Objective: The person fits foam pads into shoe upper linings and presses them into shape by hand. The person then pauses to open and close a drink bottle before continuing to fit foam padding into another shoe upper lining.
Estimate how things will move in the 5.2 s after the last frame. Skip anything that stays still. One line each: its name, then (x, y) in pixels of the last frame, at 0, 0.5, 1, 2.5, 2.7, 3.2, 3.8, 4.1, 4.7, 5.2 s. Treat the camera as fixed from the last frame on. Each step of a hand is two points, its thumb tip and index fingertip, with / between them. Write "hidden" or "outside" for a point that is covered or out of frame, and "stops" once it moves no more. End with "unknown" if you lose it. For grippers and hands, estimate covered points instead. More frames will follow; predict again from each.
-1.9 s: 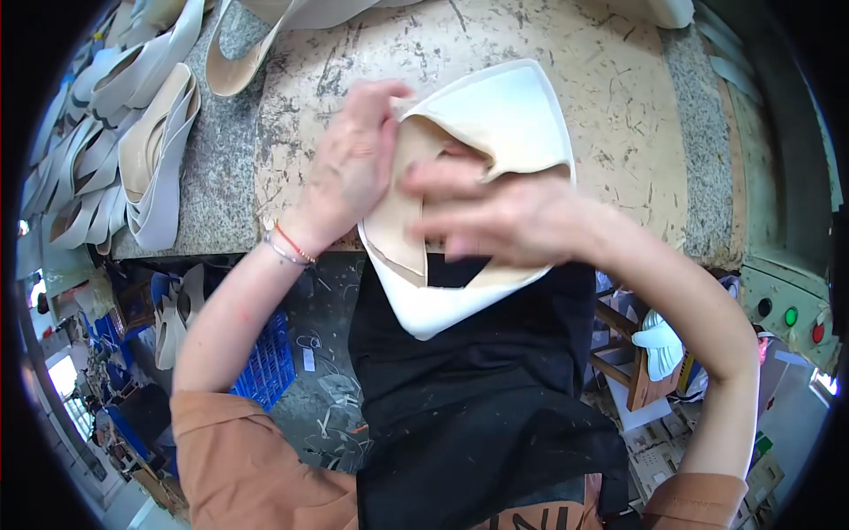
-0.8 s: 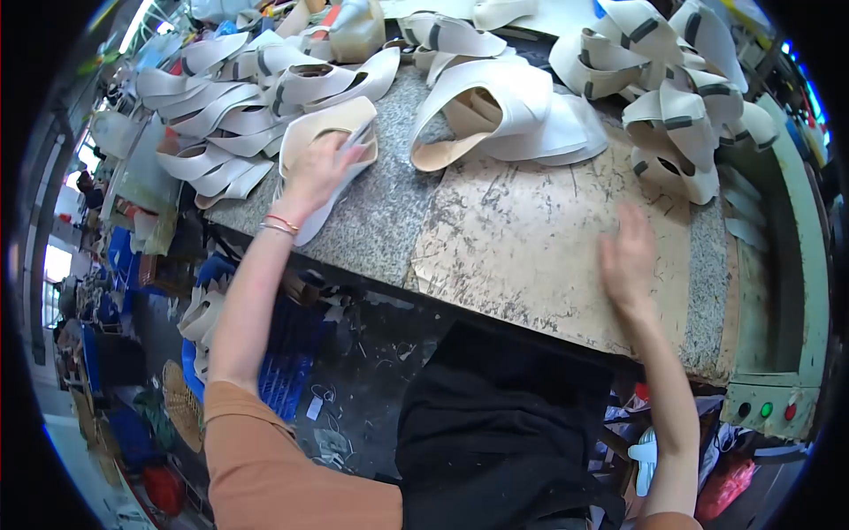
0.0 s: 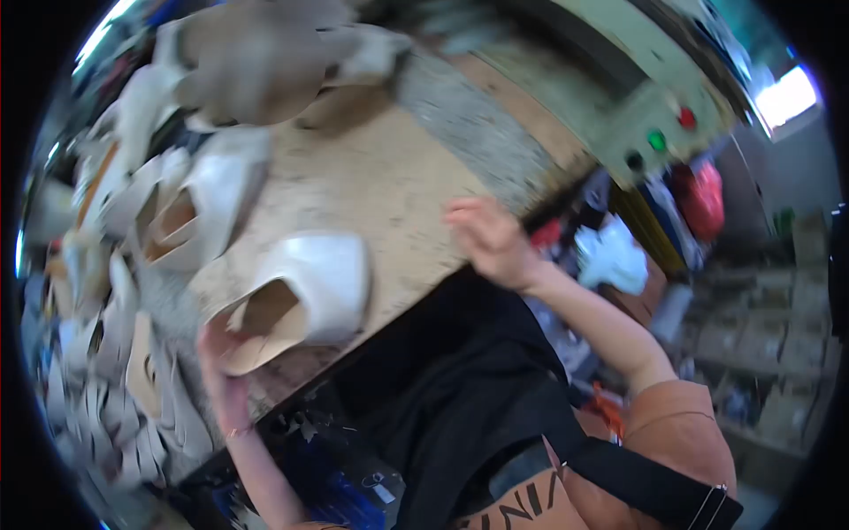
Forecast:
white pointed shoe upper with beige lining: (292, 302) (278, 291) stops
bunch of pale blue foam pads: (608, 254) (613, 250) (662, 239) (456, 168) (455, 157) (406, 167) (403, 172) (415, 154) (408, 179) (423, 176)
pale blue notched foam pad: hidden hidden hidden hidden hidden (480, 86) (501, 48) stops
pale blue notched foam pad: hidden hidden hidden hidden hidden hidden hidden hidden (462, 107) (529, 75)
left hand: (197, 333)/(209, 318) (386, 292)/(371, 268) (546, 261)/(552, 238) (473, 182)/(491, 143) (482, 169)/(494, 135) (380, 227)/(390, 222) (372, 231)/(371, 215) (394, 203)/(398, 182) (383, 230)/(390, 221) (375, 231)/(384, 219)
right hand: (468, 237)/(455, 218) (605, 284)/(606, 258) (726, 235)/(715, 231) (523, 170)/(495, 125) (520, 153)/(495, 108) (515, 49)/(507, 50) (483, 41)/(490, 25) (422, 190)/(400, 168) (490, 64)/(485, 65) (545, 45)/(563, 35)

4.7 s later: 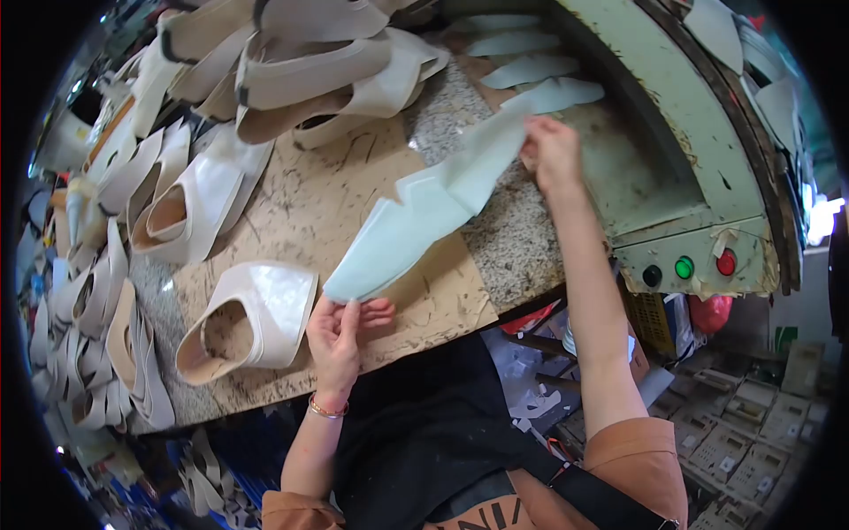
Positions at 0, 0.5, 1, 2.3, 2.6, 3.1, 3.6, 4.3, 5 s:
bunch of pale blue foam pads: (401, 235) (418, 231) (423, 254) (428, 267) (423, 259) (437, 276) (408, 310) (405, 292) (518, 225)
pale blue notched foam pad: (487, 155) (574, 128) stops
pale blue notched foam pad: hidden hidden hidden (571, 175) (597, 167) stops
pale blue notched foam pad: hidden hidden hidden hidden hidden hidden (576, 188) (626, 198) (626, 198)
left hand: (354, 302)/(364, 289) (346, 300)/(359, 285) (386, 317)/(400, 310) (347, 335)/(363, 338) (344, 325)/(359, 323) (379, 343)/(387, 341) (335, 363)/(336, 374) (320, 331)/(328, 338) (502, 79)/(486, 68)
right hand: (530, 119)/(524, 119) (602, 103)/(625, 97) (410, 335)/(410, 304) (622, 144)/(621, 145) (638, 147)/(645, 147) (410, 353)/(396, 333) (635, 153)/(633, 152) (597, 125)/(615, 114) (544, 213)/(544, 215)

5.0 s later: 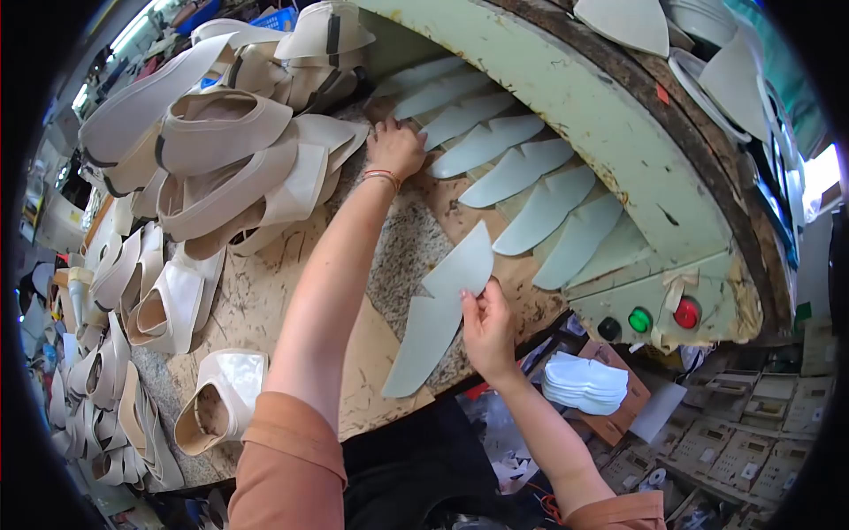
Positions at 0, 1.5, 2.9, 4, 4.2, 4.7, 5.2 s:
white pointed shoe upper with beige lining: (223, 397) (223, 397) (267, 498) (258, 417) (207, 372) (233, 411) (275, 424)
pale blue notched foam pad: (439, 94) (325, 399) (206, 448) (242, 456) (229, 446) (199, 410) (247, 414)
left hand: (423, 141)/(408, 132) (216, 464)/(168, 448) outside/(175, 484) (242, 490)/(234, 469) (168, 454)/(175, 430) (201, 493)/(181, 458) (257, 480)/(230, 441)
right hand: (465, 290)/(469, 290) (301, 408)/(287, 388) (153, 500)/(103, 432) (195, 446)/(201, 417) (252, 489)/(237, 485) (159, 434)/(171, 431) (206, 393)/(220, 404)

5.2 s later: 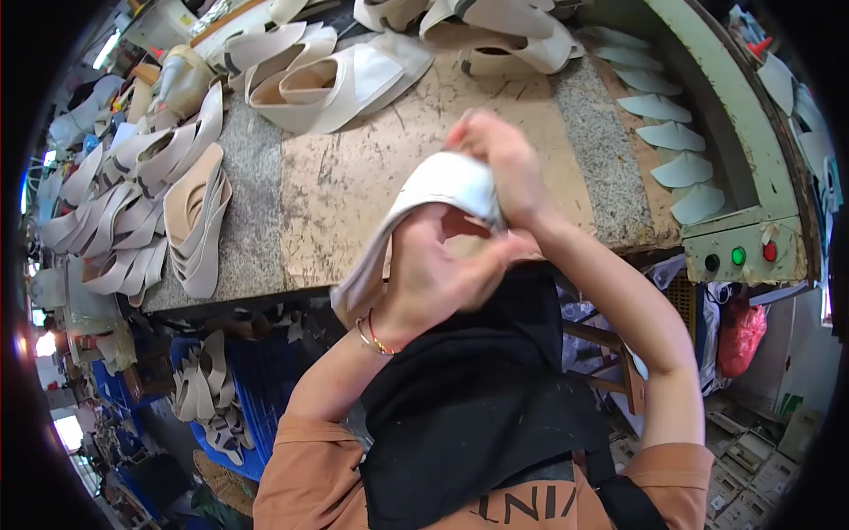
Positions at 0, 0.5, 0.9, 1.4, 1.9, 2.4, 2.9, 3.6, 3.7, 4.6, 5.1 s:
white pointed shoe upper with beige lining: (418, 232) (409, 261) (438, 254) (488, 187) (379, 167) stops
pale blue notched foam pad: (448, 183) (414, 173) (429, 175) hidden hidden hidden hidden hidden hidden hidden hidden
black drink bottle: hidden hidden hidden hidden hidden hidden (489, 102) (268, 436) (268, 388) (261, 345) (254, 424)
black bottle lid: hidden hidden hidden hidden hidden hidden hidden (125, 523) (109, 474) hidden hidden
left hand: (508, 223)/(482, 173) (396, 162)/(395, 152) (383, 218)/(382, 204) (346, 143)/(392, 132) (313, 192)/(298, 168) (351, 198)/(345, 171) (517, 204)/(443, 91) (374, 446)/(327, 332) (387, 392)/(312, 290) (416, 344)/(335, 235) (378, 372)/(228, 168)
right hand: (459, 122)/(447, 149) (440, 220)/(431, 177) (461, 188)/(447, 155) (524, 204)/(499, 184) unknown

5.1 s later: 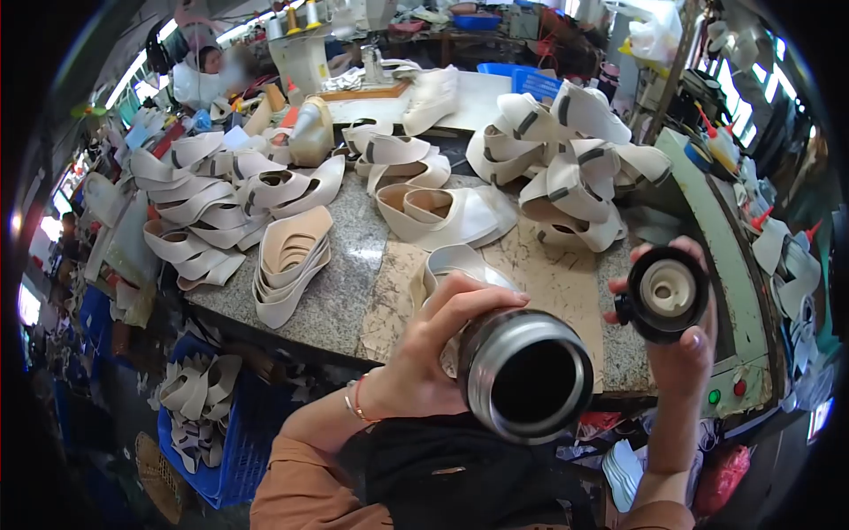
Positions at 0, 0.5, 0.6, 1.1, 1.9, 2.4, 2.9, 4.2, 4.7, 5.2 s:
black drink bottle: (520, 371) (599, 343) (610, 337) (736, 314) hidden hidden hidden hidden hidden hidden
black bottle lid: (665, 293) (646, 330) (645, 331) (653, 338) hidden hidden hidden hidden hidden hidden
left hand: (509, 393)/(517, 296) (586, 374)/(629, 304) (599, 368)/(640, 320) (692, 376)/(741, 352) unknown
right hand: (687, 335)/(662, 241) (667, 346)/(637, 308) (663, 346)/(634, 308) (651, 356)/(621, 320) (642, 361)/(614, 325) (636, 363)/(610, 328) (611, 315)/(597, 260) (537, 375)/(542, 339) (530, 386)/(535, 348) (532, 391)/(536, 347)

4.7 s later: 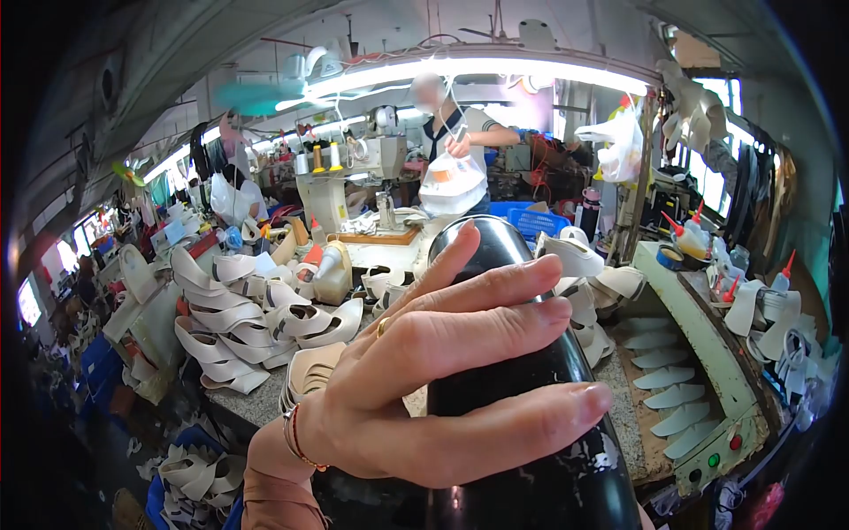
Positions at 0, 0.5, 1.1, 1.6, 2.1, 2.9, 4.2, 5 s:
black drink bottle: (515, 382) (507, 384) (539, 464) (543, 452) (524, 474) (560, 424) (714, 246) hidden
black bottle lid: hidden hidden (632, 420) (583, 414) (583, 434) (588, 404) (726, 210) hidden
left hand: (544, 436)/(549, 414) (543, 437)/(548, 416) (517, 473)/(550, 400) (520, 504)/(553, 456) (487, 481)/(567, 484) (549, 455)/(547, 409) (451, 481)/(454, 465) (440, 430)/(430, 418)
right hand: (516, 478)/(522, 452) (517, 481)/(522, 451) (602, 484)/(635, 375) (588, 457)/(561, 392) (600, 465)/(576, 440) (574, 413)/(585, 400) (706, 229)/(722, 233) (479, 414)/(483, 419)

